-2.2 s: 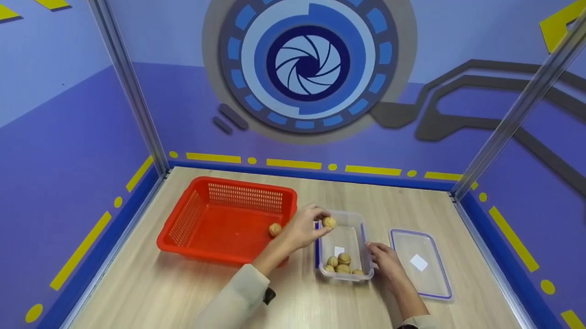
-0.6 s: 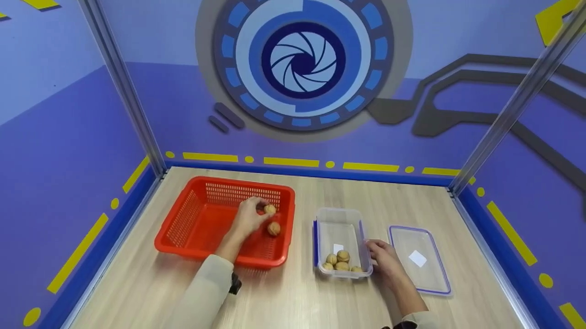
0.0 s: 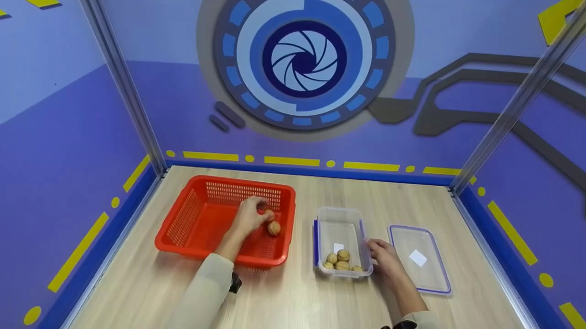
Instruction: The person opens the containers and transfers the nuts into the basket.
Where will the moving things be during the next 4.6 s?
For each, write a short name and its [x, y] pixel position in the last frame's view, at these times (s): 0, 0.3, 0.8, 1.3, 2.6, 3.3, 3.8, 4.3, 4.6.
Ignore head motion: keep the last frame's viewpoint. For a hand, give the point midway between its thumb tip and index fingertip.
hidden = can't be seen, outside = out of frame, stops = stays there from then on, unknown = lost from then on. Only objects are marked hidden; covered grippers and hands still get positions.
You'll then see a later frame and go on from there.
walnut: [269, 213] [260, 215] [243, 218] stops
left hand: [274, 211] [275, 206] [295, 202] [334, 214] [353, 244] [352, 251] [351, 253] stops

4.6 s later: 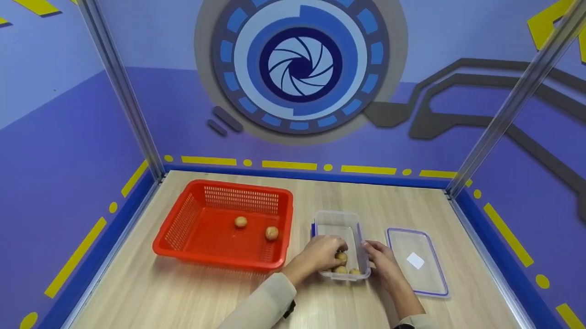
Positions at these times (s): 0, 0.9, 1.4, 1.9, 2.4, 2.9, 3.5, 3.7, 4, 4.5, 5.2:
walnut: [342, 258] [343, 255] [349, 246] [342, 240] [314, 227] [287, 212] [270, 208] [268, 210] [267, 212] [267, 213] [258, 214]
left hand: [347, 259] [349, 257] [355, 248] [348, 241] [320, 229] [293, 215] [274, 210] stops

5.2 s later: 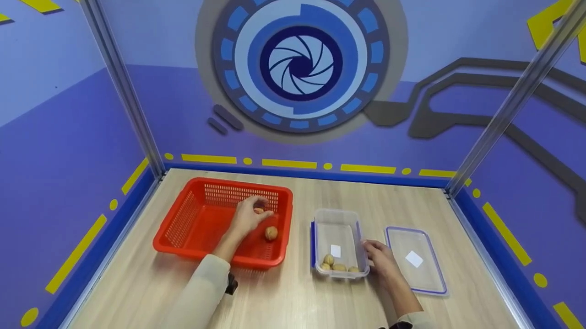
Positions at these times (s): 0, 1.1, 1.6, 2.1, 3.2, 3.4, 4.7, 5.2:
left hand: [273, 209] [282, 206] [311, 211] [337, 230] [339, 252] [337, 253] [338, 258] [338, 260]

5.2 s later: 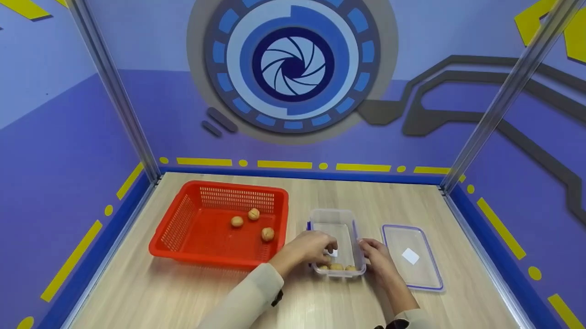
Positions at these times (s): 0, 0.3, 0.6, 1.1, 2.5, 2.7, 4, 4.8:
small walnut: [327, 259] [327, 258] [328, 258] [329, 256] [278, 216] [265, 210] [256, 220] hidden
left hand: [335, 259] [334, 259] [334, 259] [335, 258] [284, 217] [271, 212] [261, 221] [261, 222]

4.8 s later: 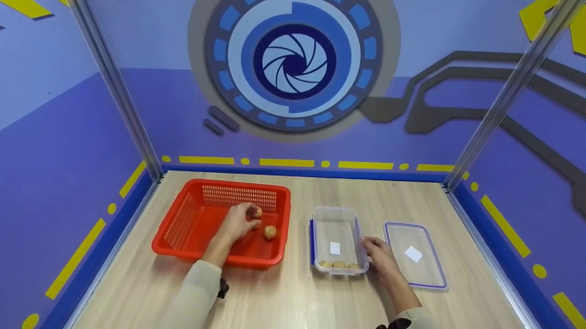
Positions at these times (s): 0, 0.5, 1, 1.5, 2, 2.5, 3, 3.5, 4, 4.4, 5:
walnut: [353, 267] [353, 267] [353, 267] [353, 267] [353, 267] [353, 267] [353, 267] [353, 267] [354, 265] [352, 256] [330, 234]
left hand: [263, 220] [273, 210] [322, 217] [354, 234] [354, 249] [354, 260] [354, 266] [356, 269] [356, 268] [354, 257] [335, 237]

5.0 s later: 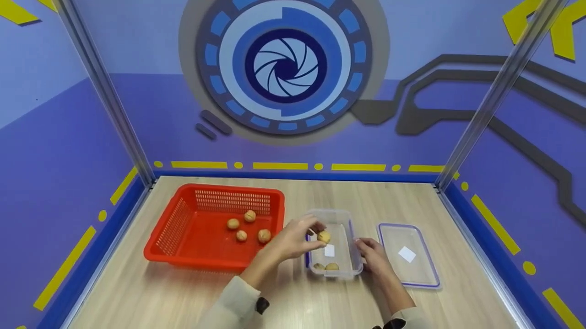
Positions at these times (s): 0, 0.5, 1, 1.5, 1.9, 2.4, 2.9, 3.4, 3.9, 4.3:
walnut: [324, 237] [277, 220] [255, 217] [252, 221] [252, 223] [250, 224] [251, 226] [252, 232] stops
left hand: [329, 240] [284, 224] [261, 220] [257, 223] [256, 226] [255, 227] [256, 227] [257, 225] [275, 214] [304, 221]

